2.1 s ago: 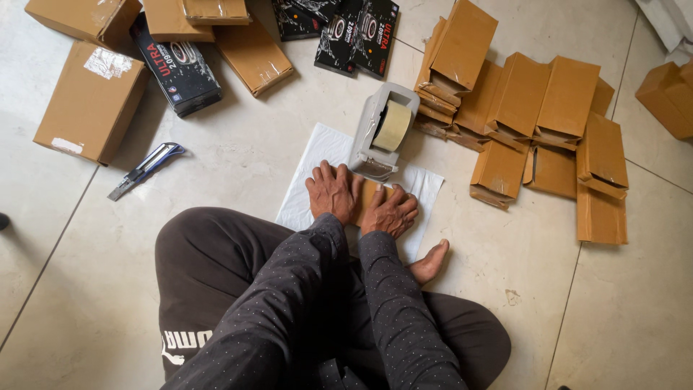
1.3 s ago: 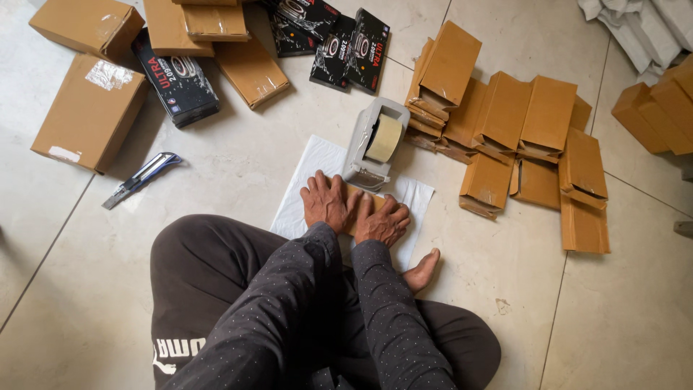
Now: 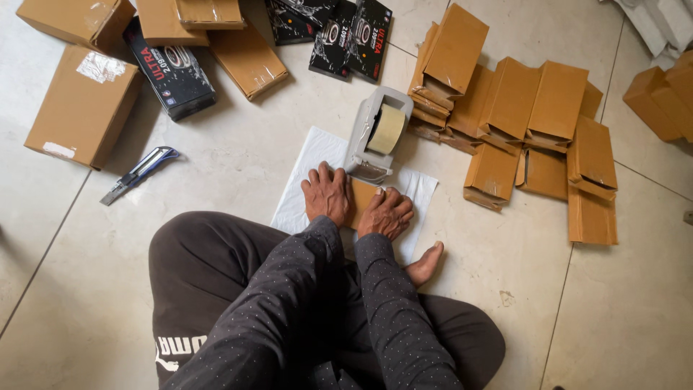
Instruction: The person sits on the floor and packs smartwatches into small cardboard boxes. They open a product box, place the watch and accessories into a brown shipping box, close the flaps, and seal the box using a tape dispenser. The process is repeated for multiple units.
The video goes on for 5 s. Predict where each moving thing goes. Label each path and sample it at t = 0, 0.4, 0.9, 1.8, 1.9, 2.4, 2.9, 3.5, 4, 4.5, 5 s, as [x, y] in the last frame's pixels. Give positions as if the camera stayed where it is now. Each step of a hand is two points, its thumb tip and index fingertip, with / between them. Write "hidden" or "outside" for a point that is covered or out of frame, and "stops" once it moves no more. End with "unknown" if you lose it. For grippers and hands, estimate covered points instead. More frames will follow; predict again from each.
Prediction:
small brown cardboard box: [362, 203] [363, 205] [364, 209] [360, 208] [360, 207] [354, 211] [371, 223] [347, 214] [359, 208] [306, 169] [276, 90]
left hand: [353, 180]/[341, 177] [358, 183]/[340, 178] [355, 181]/[341, 178] [335, 240]/[344, 185] [335, 242]/[345, 184] [331, 237]/[350, 181] [346, 243]/[350, 201] [348, 235]/[327, 213] [342, 270]/[330, 241] [294, 200]/[297, 201] [262, 118]/[261, 119]

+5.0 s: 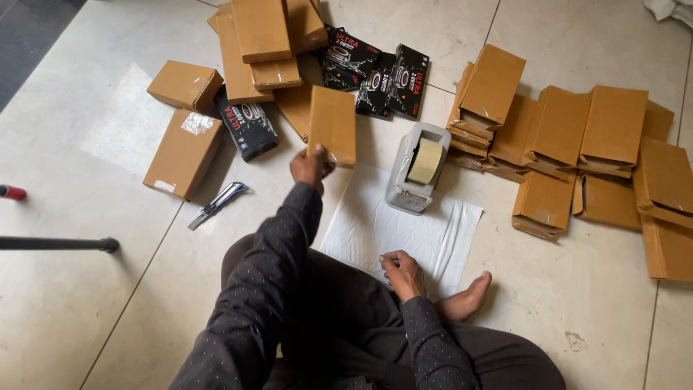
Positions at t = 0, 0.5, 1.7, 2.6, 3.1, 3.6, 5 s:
small brown cardboard box: [331, 126] [303, 98] stops
black Ultra smartwatch box: [407, 81] [407, 81] [383, 81] [354, 156] [359, 169] stops
black Ultra smartwatch box: [376, 87] [376, 87] [362, 88] [341, 144] hidden hidden hidden
black Ultra smartwatch box: [349, 53] [349, 53] [349, 53] [349, 53] [349, 53] [346, 53] [330, 140]
left hand: [319, 147]/[320, 149] [322, 123]/[301, 123] [385, 119]/[364, 85] [351, 192]/[329, 145] [353, 128]/[355, 98] [362, 69]/[377, 58] [358, 87]/[329, 82]
right hand: [382, 258]/[384, 258] [370, 256]/[374, 255] [357, 256]/[361, 255] [353, 268]/[362, 267] [354, 262]/[361, 259] stops

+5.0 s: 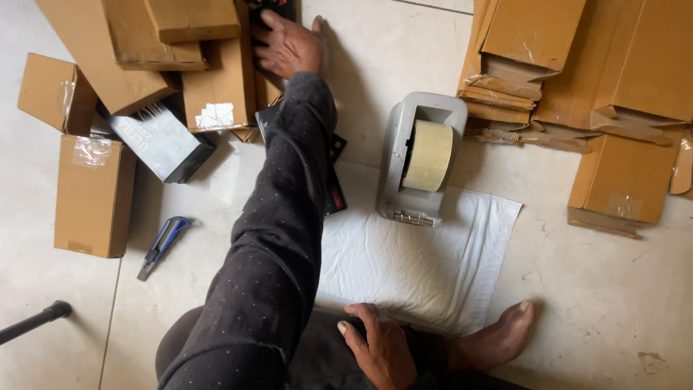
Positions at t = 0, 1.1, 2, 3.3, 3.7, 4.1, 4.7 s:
black Ultra smartwatch box: [273, 15] [302, 192] [306, 186] [285, 226] [292, 218] [289, 202] [402, 301]
left hand: [315, 10]/[266, 11] [293, 251]/[269, 228] [306, 205]/[261, 184] [357, 250]/[342, 255] [319, 215]/[279, 184] [324, 226]/[276, 172] [395, 315]/[407, 255]
right hand: [343, 321]/[350, 307] [353, 331]/[362, 319] [348, 332]/[357, 319] [498, 271]/[501, 258] [485, 272]/[491, 260] [471, 269]/[480, 259] [445, 310]/[443, 267]

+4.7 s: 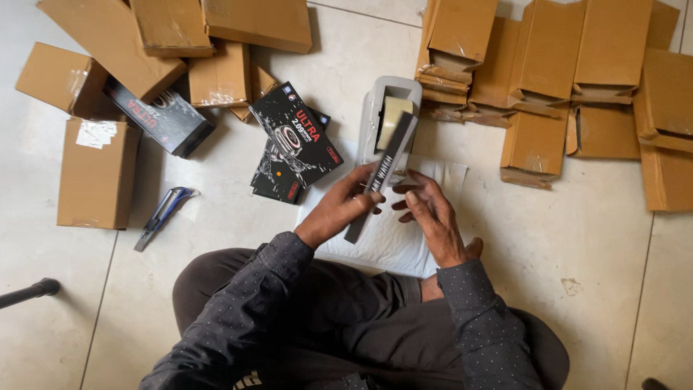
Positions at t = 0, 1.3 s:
black Ultra smartwatch box: [381, 177] [401, 195]
left hand: [376, 198]/[381, 166] [396, 211]/[397, 172]

